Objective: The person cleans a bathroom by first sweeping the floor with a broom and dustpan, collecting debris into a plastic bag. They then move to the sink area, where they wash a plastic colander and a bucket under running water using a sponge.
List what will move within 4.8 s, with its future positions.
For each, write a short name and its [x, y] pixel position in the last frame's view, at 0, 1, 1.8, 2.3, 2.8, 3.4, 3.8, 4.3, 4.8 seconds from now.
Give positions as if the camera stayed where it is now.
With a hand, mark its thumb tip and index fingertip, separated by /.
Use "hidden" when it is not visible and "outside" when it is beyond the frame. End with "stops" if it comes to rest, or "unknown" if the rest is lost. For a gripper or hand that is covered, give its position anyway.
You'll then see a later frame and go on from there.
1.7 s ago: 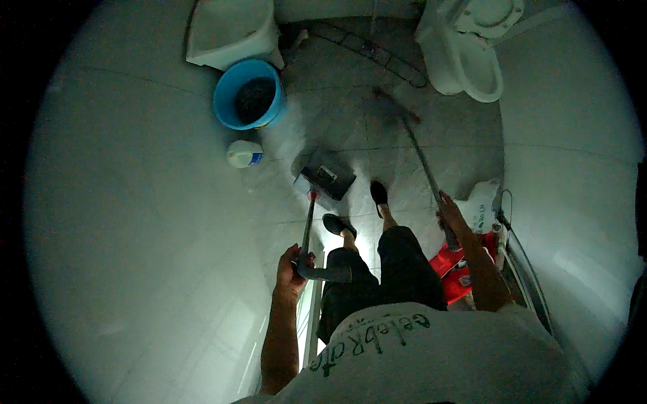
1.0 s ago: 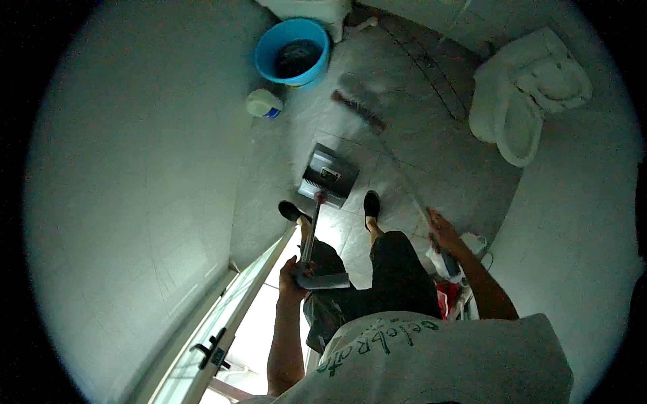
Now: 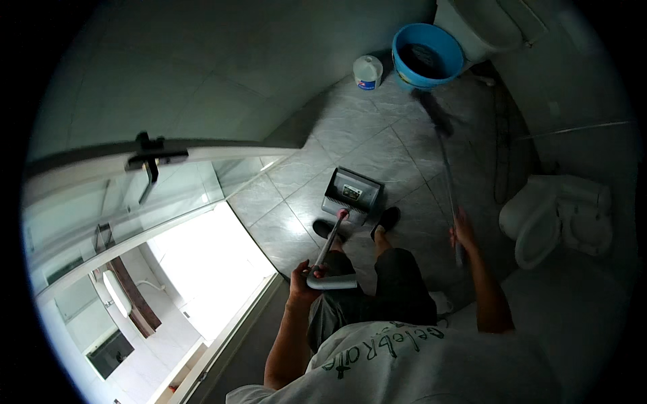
grey broom with brown bristles: [443, 151] [290, 213] [244, 273] [200, 286] [181, 297] [195, 313] [208, 302] [206, 285] [222, 277]
grey long-handled dustpan: [349, 204] [294, 223] [303, 268] [311, 266] [298, 277] [300, 282] stops
left hand: [304, 261]/[313, 266] [239, 276]/[247, 278] [254, 321]/[262, 315] [272, 336]/[278, 325] [238, 347]/[243, 348] [193, 309]/[197, 305] [210, 300]/[216, 299] [200, 271]/[206, 274] [221, 259]/[224, 260]
right hand: [453, 214]/[454, 206] [311, 257]/[318, 247] [256, 263]/[260, 263] [200, 274]/[203, 271] [185, 295]/[191, 290] [200, 309]/[201, 303] [164, 384]/[170, 389] outside [152, 367]/[155, 372]

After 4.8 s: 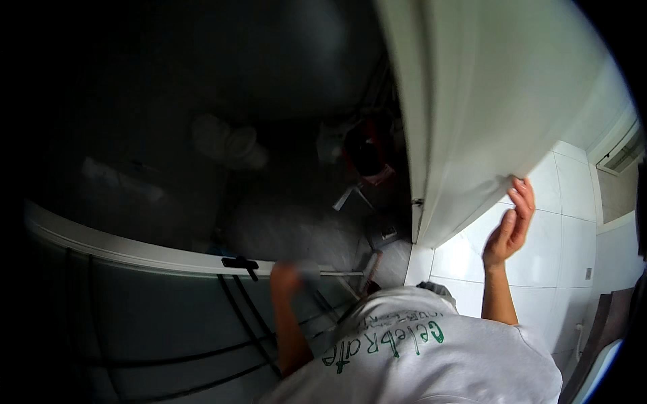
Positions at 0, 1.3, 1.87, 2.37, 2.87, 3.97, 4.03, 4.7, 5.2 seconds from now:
grey broom with brown bristles: [349, 274] [276, 178] [305, 117] [369, 123] [418, 150] [419, 173] [418, 171] [396, 182] [379, 183]
grey long-handled dustpan: [380, 228] [380, 228] [380, 228] [380, 228] [406, 198] [374, 197] [373, 197] [370, 187] [366, 187]
left hand: [295, 278]/[293, 274] [246, 176]/[246, 182] [281, 114]/[280, 119] [319, 116]/[326, 130] [389, 166]/[382, 152] [316, 159]/[317, 163] [315, 158]/[316, 162] [325, 146]/[326, 153] [328, 148]/[327, 152]
right hand: [513, 212]/[511, 192] outside [319, 136]/[313, 149] [352, 129]/[357, 132] [418, 171]/[417, 173] [422, 205]/[426, 208] [418, 207]/[422, 210] [383, 217]/[391, 221] [348, 205]/[360, 208]

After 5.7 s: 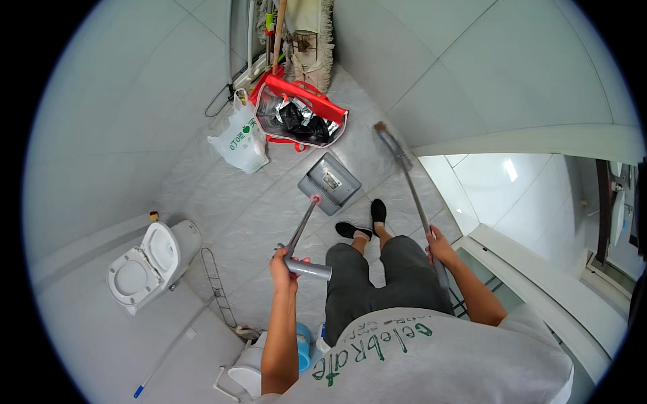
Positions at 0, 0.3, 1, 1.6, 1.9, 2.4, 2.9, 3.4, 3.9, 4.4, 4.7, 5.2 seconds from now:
grey broom with brown bristles: [409, 182] [402, 183] [361, 229] [332, 252] [400, 248] [392, 233] [331, 241] [278, 248] [313, 192] [265, 256] [301, 257] [371, 156]
grey long-handled dustpan: [325, 190] [299, 209] [274, 218] [292, 230] [308, 228] [314, 233] [279, 229] [226, 235] [218, 233] [218, 238] [220, 239] [227, 233]
left hand: [284, 248]/[287, 249] [256, 257]/[260, 258] [217, 268]/[221, 269] [248, 260]/[250, 260] [247, 269]/[248, 268] [255, 277]/[257, 278] [216, 283]/[219, 284] [180, 272]/[184, 272] [174, 276]/[177, 276] [179, 271]/[183, 272] [180, 268]/[185, 269] [175, 268]/[174, 270]
right hand: [426, 237]/[429, 229] [394, 222]/[399, 217] [361, 295]/[365, 288] [339, 307]/[342, 300] [392, 309]/[396, 301] [374, 279]/[384, 272] [333, 313]/[336, 303] [259, 300]/[266, 291] [267, 251]/[275, 244] [247, 313]/[249, 310] [267, 333]/[267, 338] [354, 188]/[347, 201]

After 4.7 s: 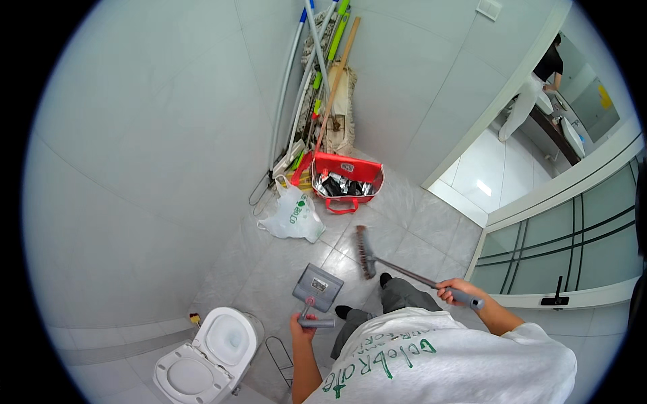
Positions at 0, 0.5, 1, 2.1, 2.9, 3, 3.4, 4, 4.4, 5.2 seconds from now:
grey broom with brown bristles: [399, 270] [418, 175] [401, 126] [352, 147] stops
grey long-handled dustpan: [315, 292] [328, 274] [331, 242] [334, 244] [263, 227] [261, 232] [274, 243] [295, 265] [289, 257] [263, 257]
left hand: [298, 314]/[303, 315] [295, 313]/[294, 316] [321, 317]/[324, 319] [347, 320]/[352, 323] [317, 308]/[315, 297] [312, 305]/[312, 296] [309, 299]/[312, 292] [311, 318]/[324, 321] [306, 320]/[315, 314] [318, 333]/[322, 324]
right hand: [438, 285]/[440, 289] [444, 155]/[445, 160] [411, 79]/[408, 75] [360, 84]/[357, 87] [372, 172]/[372, 176] [368, 174]/[369, 178] [311, 192]/[314, 194] [295, 200]/[291, 194] [305, 210]/[298, 211] [303, 194]/[303, 192]

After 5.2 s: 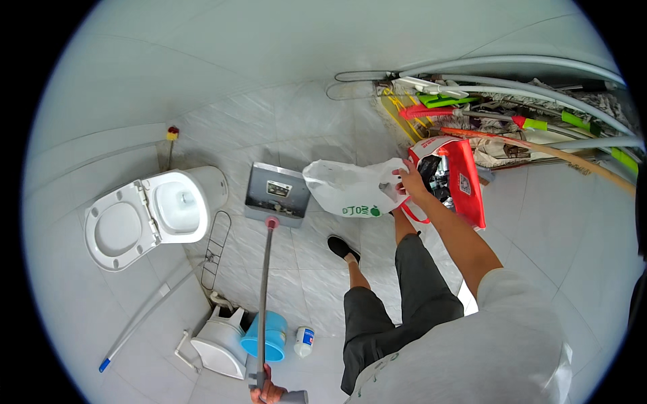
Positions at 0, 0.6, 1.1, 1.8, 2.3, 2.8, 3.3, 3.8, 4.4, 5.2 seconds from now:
grey long-handled dustpan: [276, 201] [227, 157] [349, 126] [403, 131] [392, 136] [389, 140] [390, 148] [340, 145] [381, 120] [387, 123]
white plastic bag with green print: [354, 189] [345, 137] [393, 153] [395, 162] [400, 170] [397, 176] [393, 182] [379, 166] [387, 154] [375, 149]
left hand: [255, 390]/[265, 367] outside/[241, 403] [290, 398]/[291, 371] [341, 382]/[332, 355] [346, 380]/[331, 360] [341, 386]/[326, 369] [327, 392]/[313, 375] outside/[313, 397] [331, 361]/[322, 341] [317, 310]/[313, 293]
right hand: [399, 172]/[402, 162] [391, 121]/[397, 116] [419, 117]/[417, 113] [443, 147]/[439, 145] [439, 149]/[434, 148] [436, 153]/[434, 149] [436, 159]/[432, 155] [420, 129]/[414, 128] [433, 130]/[429, 126] [425, 156]/[423, 153]

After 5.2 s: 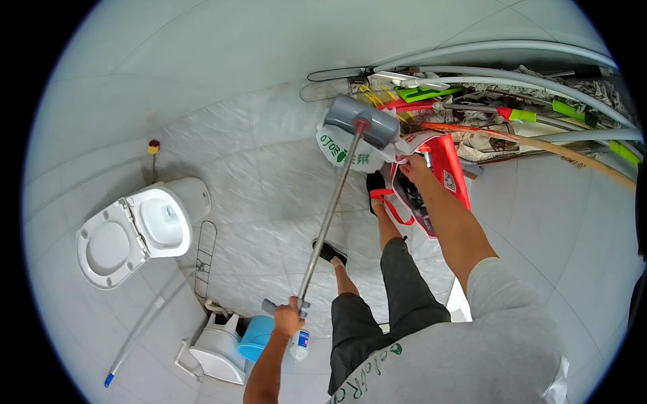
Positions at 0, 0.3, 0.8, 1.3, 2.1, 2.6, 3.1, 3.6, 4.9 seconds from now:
grey long-handled dustpan: [361, 124] [342, 117] [210, 254] [438, 332] [382, 173] [387, 147] [393, 148] [391, 167] hidden
white plastic bag with green print: [352, 151] [359, 161] [385, 206] [481, 319] [451, 352] [433, 339] [433, 329] [446, 350] [334, 347]
left hand: [300, 319]/[294, 302] [294, 354]/[286, 343] outside outside [305, 130]/[300, 132] [328, 99]/[322, 105] [355, 75]/[359, 85] [346, 66]/[355, 87] [491, 309]/[488, 303]
right hand: [404, 155]/[401, 153] [402, 157]/[399, 155] [459, 255]/[453, 252] [495, 371]/[494, 366] [455, 376]/[454, 376] [435, 392]/[435, 392] [430, 390]/[429, 390] [424, 393]/[423, 391] [315, 354]/[314, 352]

